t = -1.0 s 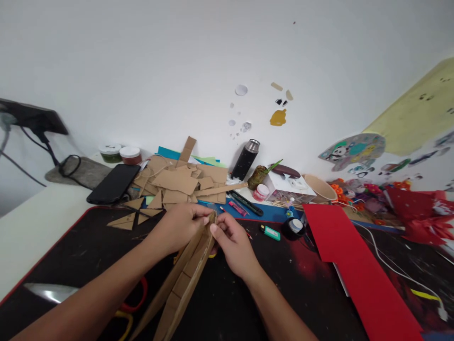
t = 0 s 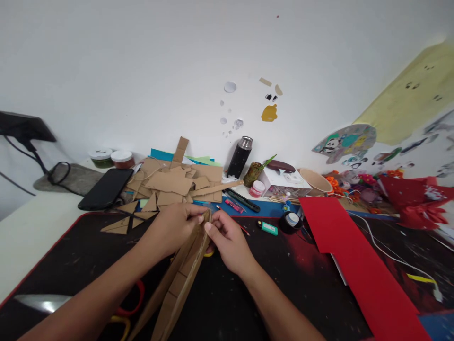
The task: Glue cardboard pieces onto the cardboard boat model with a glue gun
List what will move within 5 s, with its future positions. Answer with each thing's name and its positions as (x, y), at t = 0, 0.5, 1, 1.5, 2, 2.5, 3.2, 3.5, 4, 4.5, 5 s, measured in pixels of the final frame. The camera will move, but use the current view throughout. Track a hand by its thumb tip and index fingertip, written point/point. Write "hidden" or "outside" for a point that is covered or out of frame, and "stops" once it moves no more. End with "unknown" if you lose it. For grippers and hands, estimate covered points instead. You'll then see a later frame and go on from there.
left hand: (202, 217)/(211, 225) (203, 217)/(216, 216) (203, 217)/(215, 217) (204, 217)/(214, 222) (206, 219)/(212, 227) (203, 217)/(213, 220) (203, 217)/(214, 219) (203, 217)/(214, 221) (204, 218)/(215, 220) (205, 218)/(214, 223) (205, 218)/(213, 224)

